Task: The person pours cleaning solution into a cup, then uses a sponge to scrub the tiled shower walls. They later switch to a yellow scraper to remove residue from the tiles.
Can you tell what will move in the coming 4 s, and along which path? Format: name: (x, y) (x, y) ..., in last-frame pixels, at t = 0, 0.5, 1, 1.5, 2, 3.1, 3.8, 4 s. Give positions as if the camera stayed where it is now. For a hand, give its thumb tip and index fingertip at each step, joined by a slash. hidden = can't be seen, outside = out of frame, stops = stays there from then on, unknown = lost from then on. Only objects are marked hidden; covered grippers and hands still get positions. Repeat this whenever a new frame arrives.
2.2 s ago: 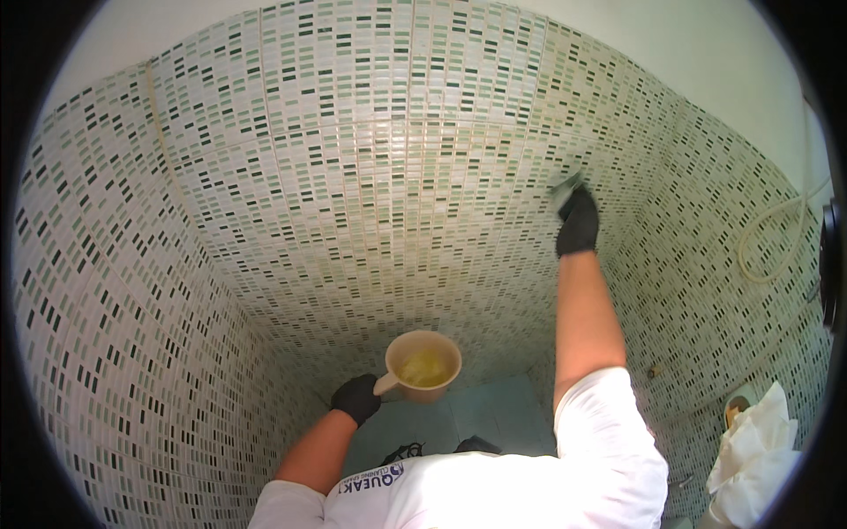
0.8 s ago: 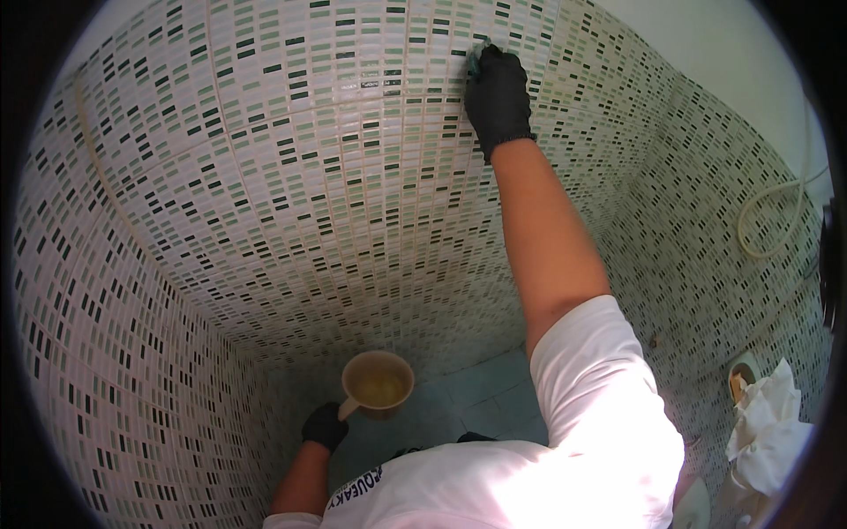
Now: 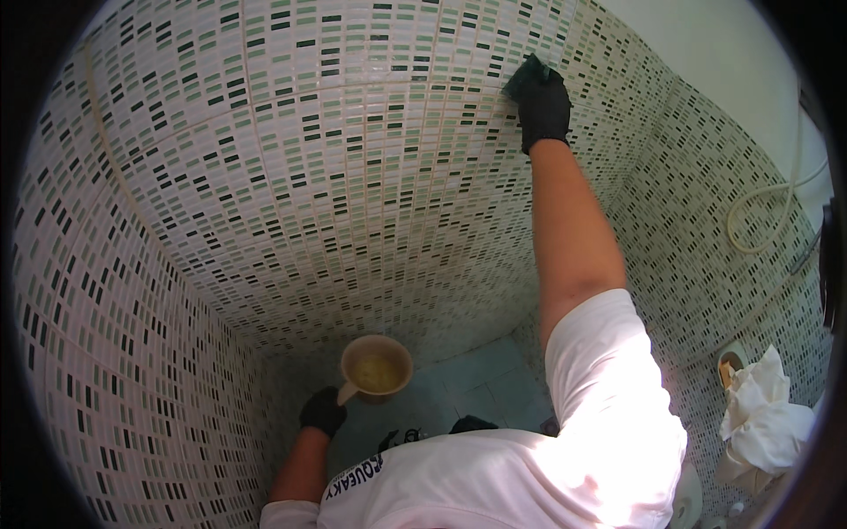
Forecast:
dark green scouring sponge: (527, 78) (512, 74) (516, 71) (508, 55) (521, 45) (517, 52) (520, 26) outside
right hand: (531, 65)/(535, 74) (506, 67)/(514, 67) (508, 63)/(517, 64) (497, 59)/(511, 48) (506, 42)/(516, 48) (505, 49)/(506, 54) (512, 24)/(514, 23) outside

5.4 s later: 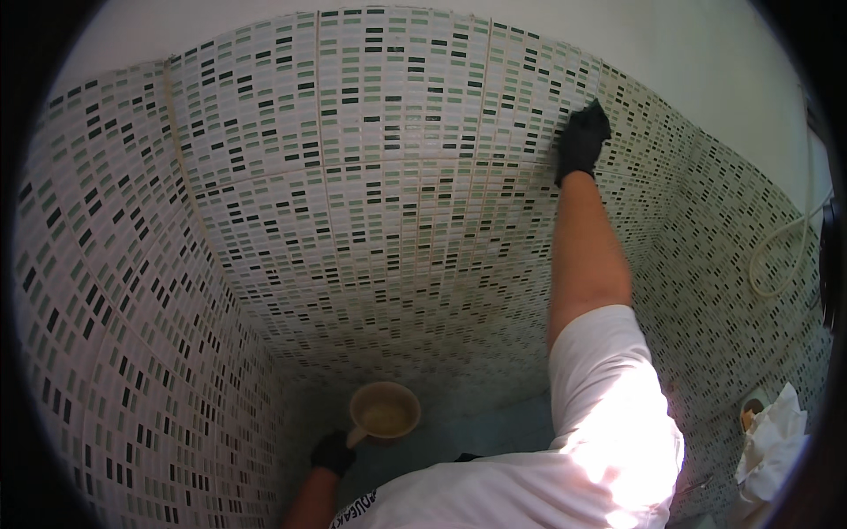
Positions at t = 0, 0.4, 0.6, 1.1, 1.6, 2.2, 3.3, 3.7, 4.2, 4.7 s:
beige plastic cup with handle: (385, 411) (386, 410) (386, 414) (398, 418) (373, 421) (367, 423) (370, 436) (368, 436) (376, 434) (393, 425)
dark green scouring sponge: (592, 115) (498, 43) (582, 69) (550, 47) (268, 49) (266, 33) (201, 69) (245, 145) (297, 157) (470, 82)
left hand: (352, 450)/(348, 440) (359, 449)/(352, 437) (360, 456)/(352, 444) (379, 463)/(372, 456) (360, 467)/(351, 460) (351, 471)/(344, 464) (354, 482)/(347, 475) (349, 483)/(341, 473) (350, 479)/(348, 473) (358, 467)/(357, 459)
right hand: (574, 110)/(580, 96) (488, 65)/(479, 38) (583, 65)/(576, 63) (539, 55)/(539, 33) (266, 78)/(246, 57) (252, 58)/(242, 32) (209, 86)/(190, 82) (258, 161)/(233, 151) (303, 205)/(280, 167) (422, 114)/(453, 69)

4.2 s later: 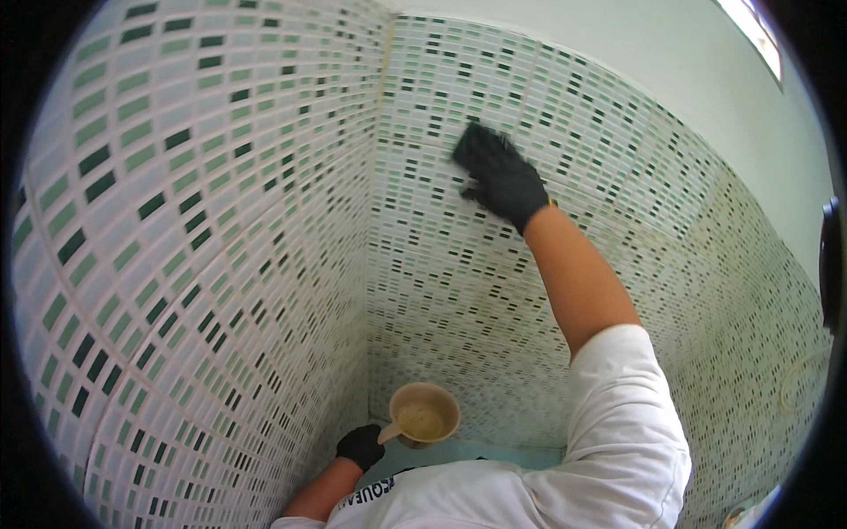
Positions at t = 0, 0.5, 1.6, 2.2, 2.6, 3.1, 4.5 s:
beige plastic cup with handle: (423, 414) (442, 413) (448, 412) (453, 414) (451, 411) (452, 408) (515, 417)
dark green scouring sponge: (478, 147) (625, 142) (602, 137) (642, 160) (561, 109) (558, 105) (610, 192)
left hand: (379, 445)/(378, 440) (393, 437)/(394, 431) (398, 432)/(399, 426) (401, 435)/(402, 427) (401, 433)/(401, 425) (404, 428)/(403, 421) (478, 448)/(473, 437)
right hand: (468, 188)/(461, 148) (582, 154)/(615, 126) (583, 149)/(594, 129) (625, 162)/(629, 144) (558, 113)/(558, 102) (550, 114)/(551, 97) (584, 232)/(608, 185)

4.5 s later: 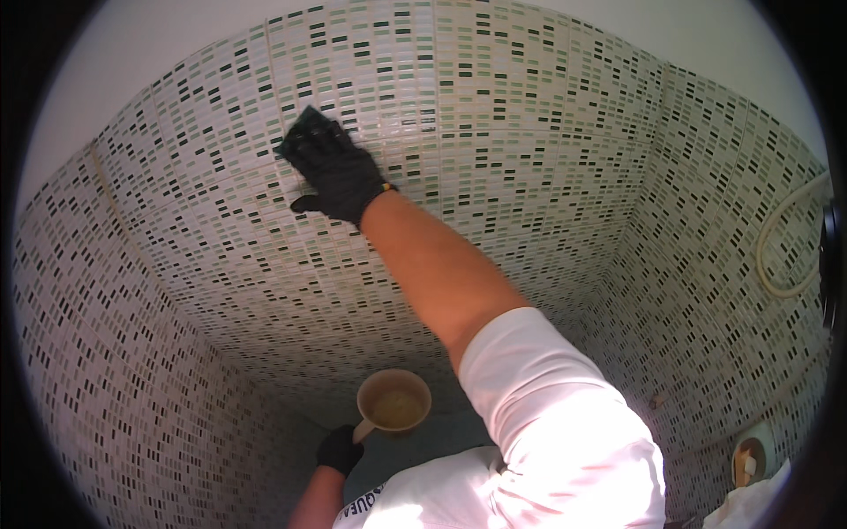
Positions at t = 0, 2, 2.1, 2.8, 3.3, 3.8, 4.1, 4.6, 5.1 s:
beige plastic cup with handle: (393, 402) (473, 392) (469, 393) (458, 367) (423, 378) (434, 377) (435, 375) (406, 389) (394, 386)
dark green scouring sponge: (306, 138) hidden (477, 398) (597, 218) (401, 100) (565, 98) (445, 107) (378, 140) (422, 109)
left hand: (359, 446)/(354, 435) (415, 417)/(419, 404) (415, 414)/(418, 404) (408, 402)/(407, 391) (390, 418)/(384, 406) (396, 415)/(392, 407) (399, 415)/(392, 404) (370, 426)/(363, 415) (356, 425)/(352, 412)
right hand: (301, 199)/(292, 135) (458, 411)/(462, 397) (467, 400)/(471, 384) (595, 212)/(592, 204) (394, 139)/(395, 101) (545, 104)/(555, 84) (446, 140)/(430, 115) (388, 165)/(376, 139) (417, 134)/(413, 107)

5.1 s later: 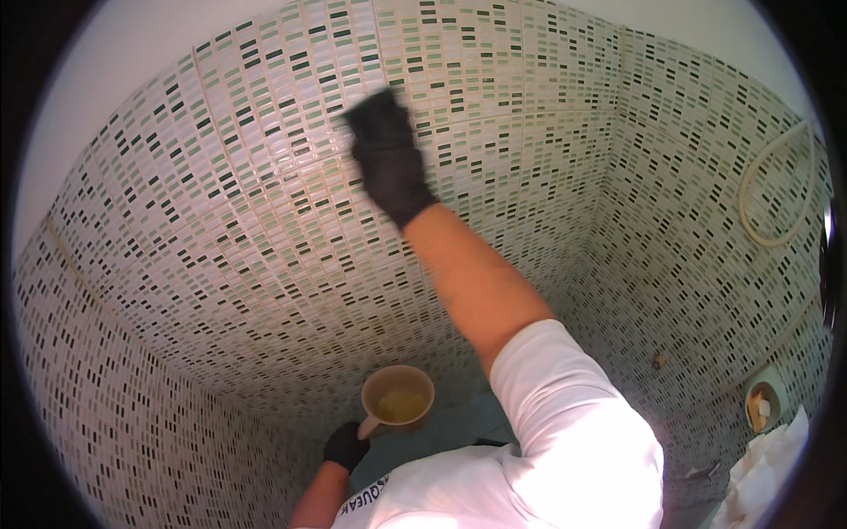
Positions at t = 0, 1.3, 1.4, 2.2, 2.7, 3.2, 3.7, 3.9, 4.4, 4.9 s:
beige plastic cup with handle: (397, 397) (410, 382) (411, 378) (425, 374) (445, 379) (450, 383) (440, 393) (443, 383) (450, 381) (470, 375)
dark green scouring sponge: (373, 114) (306, 24) outside (586, 20) (565, 11) (604, 95) (506, 64) (579, 77) (527, 91) (448, 151)
left hand: (368, 442)/(361, 430) (387, 430)/(378, 422) (387, 430)/(378, 421) (402, 422)/(394, 416) (422, 424)/(406, 416) (427, 431)/(418, 425) (417, 438)/(407, 431) (417, 432)/(409, 424) (421, 427)/(415, 419) (439, 423)/(431, 413)
right hand: (373, 141)/(364, 113) (321, 43)/(308, 20) (384, 18)/outside (562, 19)/(568, 4) (549, 22)/outside (589, 100)/(600, 84) (479, 101)/(504, 54) (544, 98)/(571, 67) (504, 138)/(521, 86) (445, 208)/(444, 149)

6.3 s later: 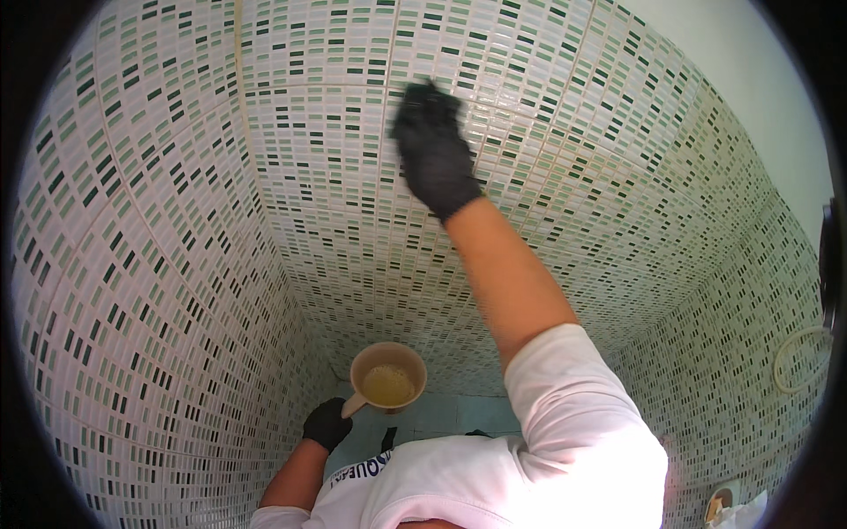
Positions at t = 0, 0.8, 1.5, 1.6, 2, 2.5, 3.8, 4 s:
beige plastic cup with handle: (388, 377) (387, 373) (383, 373) (384, 375) (377, 370) (369, 372) (411, 374) (425, 370)
dark green scouring sponge: (427, 106) (457, 78) (548, 110) (562, 119) (455, 56) (401, 43) (699, 142) (540, 111)
left hand: (347, 420)/(345, 410) (350, 421)/(346, 407) (348, 422)/(345, 410) (347, 422)/(345, 411) (344, 420)/(342, 410) (338, 421)/(336, 413) (368, 419)/(363, 409) (384, 416)/(380, 406)
right hand: (414, 142)/(404, 120) (453, 112)/(442, 88) (527, 136)/(529, 106) (536, 141)/(545, 109) (434, 108)/(437, 62) (375, 95)/(375, 50) (639, 118)/(669, 115) (513, 161)/(540, 96)

